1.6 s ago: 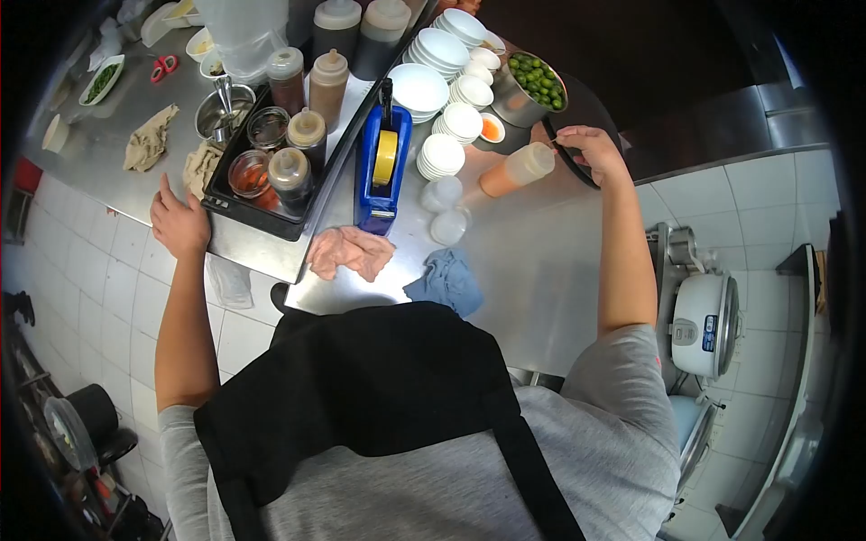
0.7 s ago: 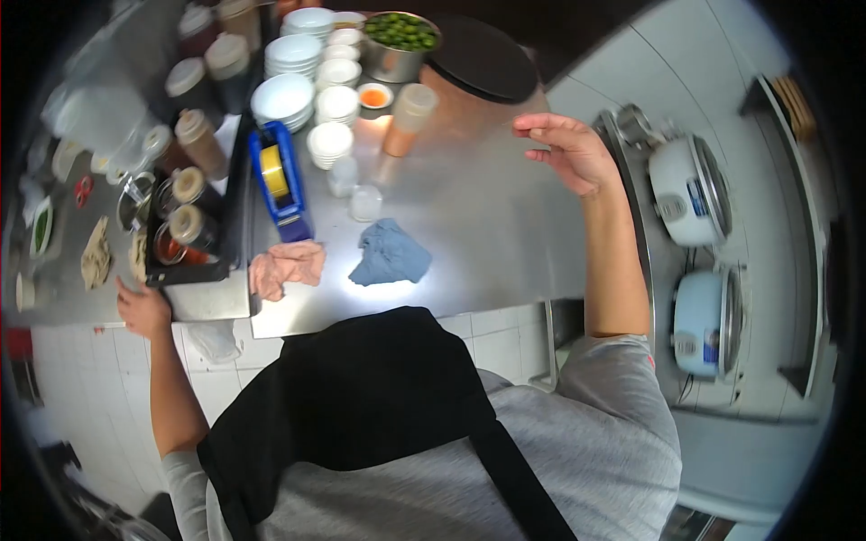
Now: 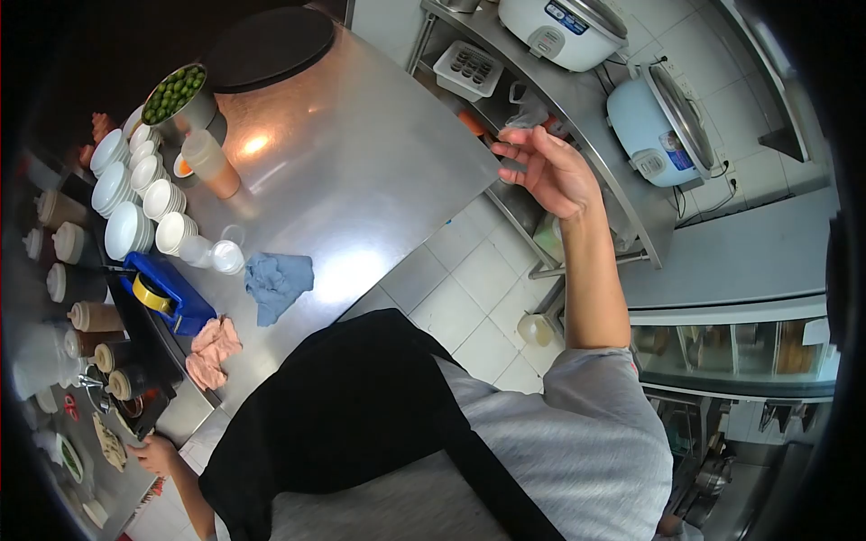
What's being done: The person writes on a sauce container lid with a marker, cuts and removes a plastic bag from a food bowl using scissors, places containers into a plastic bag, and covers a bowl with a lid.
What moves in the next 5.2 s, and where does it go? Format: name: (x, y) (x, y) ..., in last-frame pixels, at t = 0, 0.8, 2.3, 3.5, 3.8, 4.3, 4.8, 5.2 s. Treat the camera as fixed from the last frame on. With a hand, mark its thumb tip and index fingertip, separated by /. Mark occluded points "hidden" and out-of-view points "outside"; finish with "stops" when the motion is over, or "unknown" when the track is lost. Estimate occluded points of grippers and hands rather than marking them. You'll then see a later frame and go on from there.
squeeze bottle of orange sauce: (211, 164) (211, 164) (211, 164) (211, 164) (211, 164) (203, 150) (206, 129) (202, 127)
left hand: (140, 438)/(124, 444) (137, 439)/(124, 453) (152, 519)/(148, 505) outside outside (154, 481)/(158, 495) (141, 442)/(145, 469) (141, 444)/(143, 470)
right hand: (539, 129)/(513, 134) (536, 195)/(519, 152) (184, 475)/(172, 484) (275, 285)/(256, 279) (260, 260)/(250, 219) (194, 177)/(194, 138) (212, 124)/(195, 121) (195, 123)/(191, 122)

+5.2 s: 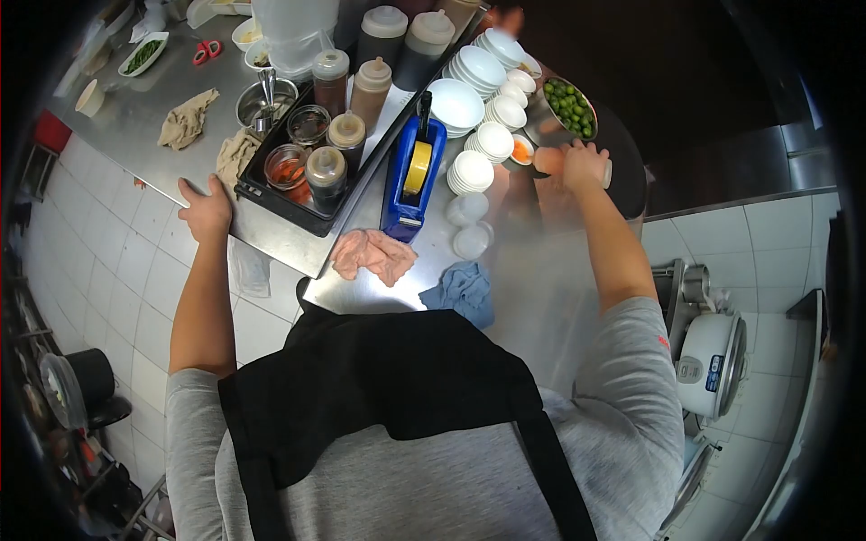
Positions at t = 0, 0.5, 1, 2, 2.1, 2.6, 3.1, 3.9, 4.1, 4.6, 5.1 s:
squeeze bottle of orange sauce: (563, 164) (563, 163) (561, 169) (564, 169) (563, 169) (558, 172) (557, 176) (565, 169) (563, 168) (551, 178) (444, 32)
left hand: (214, 175)/(177, 181) (214, 174)/(178, 181) (214, 176)/(177, 183) (543, 138)/(553, 135) (544, 139)/(552, 136) (542, 138)/(544, 139) (538, 137)/(537, 138) (556, 127)/(578, 127) (549, 115)/(559, 98) (157, 285)/(157, 291) (366, 304)/(379, 285)
right hand: (570, 161)/(567, 153) (572, 160)/(566, 150) (567, 186)/(571, 163) (571, 189)/(583, 161) (569, 189)/(582, 161) (561, 192)/(575, 162) (568, 192)/(573, 166) (574, 176)/(573, 158) (575, 176)/(572, 159) (541, 186)/(559, 170) (419, 44)/(465, 5)

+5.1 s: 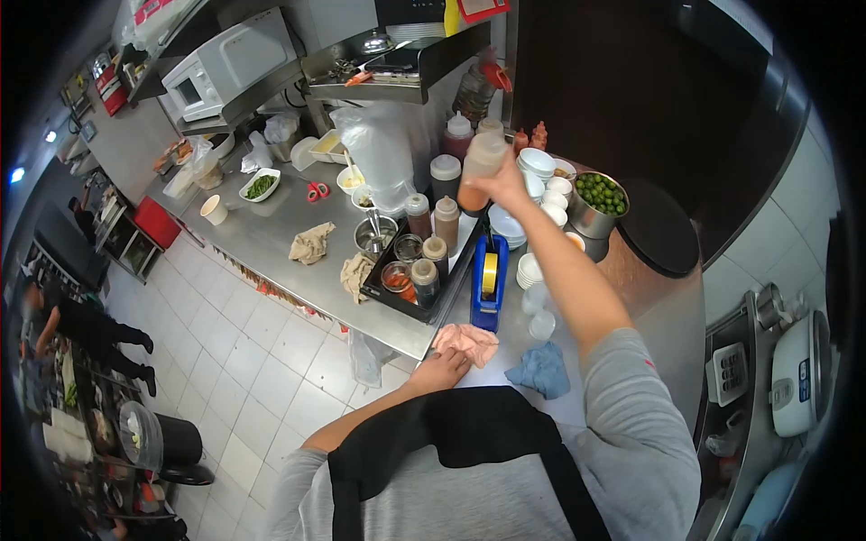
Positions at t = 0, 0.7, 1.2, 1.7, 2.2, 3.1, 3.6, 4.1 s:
squeeze bottle of orange sauce: (480, 169) (458, 203) stops
left hand: (460, 376)/(469, 361) (467, 354)/(472, 344) (419, 379)/(440, 366) (325, 171)/(322, 172) (402, 151)/(403, 152) (300, 201)/(302, 198) (496, 235)/(502, 239) (582, 233)/(578, 233)
right hand: (466, 182)/(487, 146) (459, 207)/(464, 177) (542, 391)/(546, 370) (502, 364)/(522, 349) (494, 415)/(514, 411) (569, 383)/(583, 379) (608, 380)/(617, 376) (608, 380)/(617, 374)

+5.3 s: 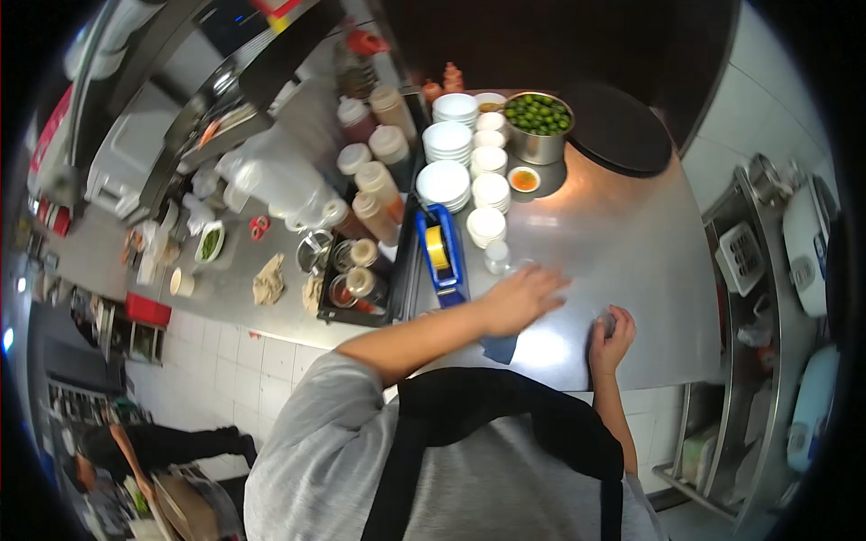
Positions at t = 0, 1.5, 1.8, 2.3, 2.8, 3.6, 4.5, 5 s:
crumpled beige cloth: (269, 280) (269, 280) (261, 284) (226, 268) (257, 288) (219, 292) stops
white paper cup of orange sauce: (181, 283) (181, 283) (181, 283) (180, 283) (201, 286) (225, 280) (211, 283) (205, 270)
left hand: (541, 313)/(562, 299) (275, 445)/(268, 430) (240, 409)/(234, 403) (164, 291)/(157, 284) (184, 277)/(188, 273) (217, 263)/(218, 262) (210, 264)/(213, 264) (198, 271)/(200, 268)
right hand: (602, 320)/(613, 309) (277, 399)/(265, 387) (235, 316)/(228, 302) (204, 265)/(205, 262) (237, 271)/(241, 272) (216, 276)/(217, 273) (214, 271)/(216, 269) (224, 287)/(226, 279)

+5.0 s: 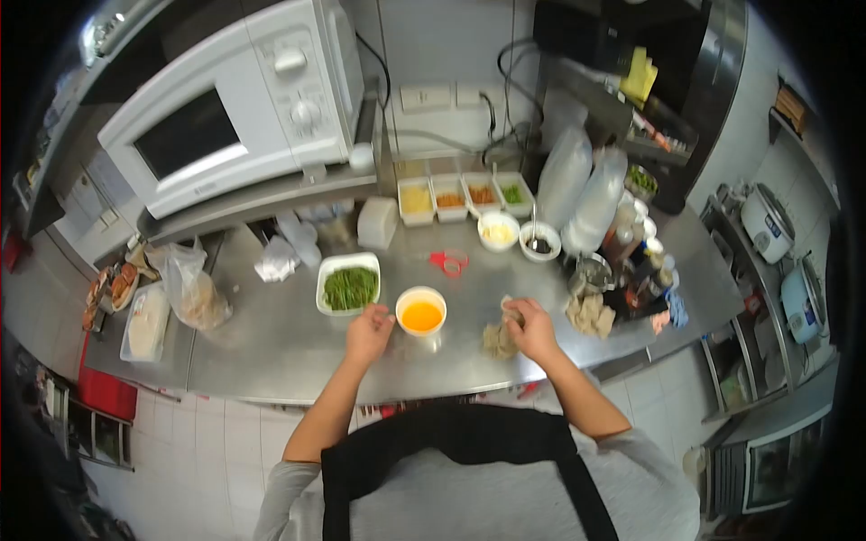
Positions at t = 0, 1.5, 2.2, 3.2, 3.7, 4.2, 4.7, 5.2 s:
crumpled beige cloth: (501, 337) (513, 316) stops
clear round plastic lid: hidden hidden hidden hidden hidden hidden (529, 261) (438, 318)
left hand: (391, 319)/(384, 315) (239, 314)/(225, 295) (232, 385)/(197, 355) (240, 393)/(181, 318) (227, 406)/(174, 348) (235, 423)/(189, 378) (394, 344)/(408, 293) (410, 337)/(394, 322)

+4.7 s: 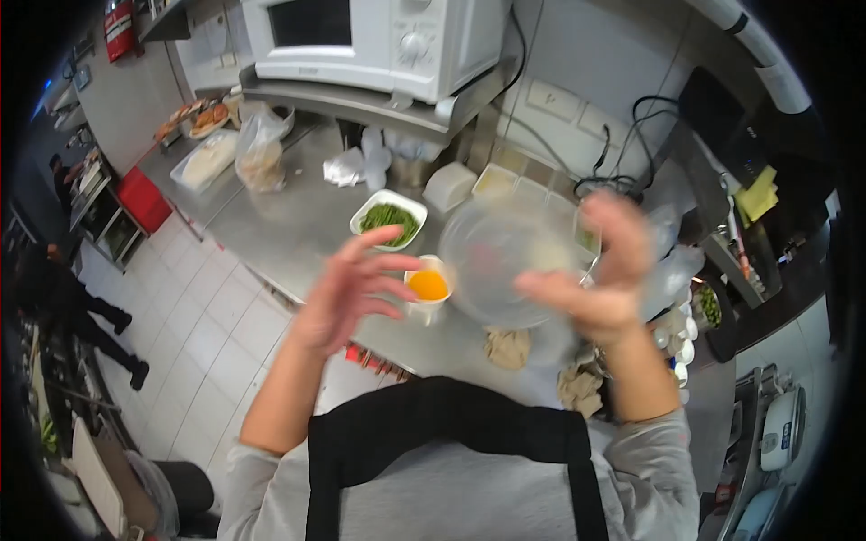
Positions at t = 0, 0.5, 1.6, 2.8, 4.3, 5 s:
clear round plastic lid: (507, 257) (438, 293) (430, 279) stops
left hand: (337, 254)/(397, 232) (400, 291)/(396, 270) (417, 305)/(418, 236) (662, 461)/(658, 470) (703, 440)/(710, 431) (394, 286)/(369, 267)
right hand: (553, 269)/(539, 273) (465, 284)/(467, 276) (474, 263)/(466, 260) (671, 403)/(679, 396) (632, 491)/(626, 493) (468, 280)/(482, 276)

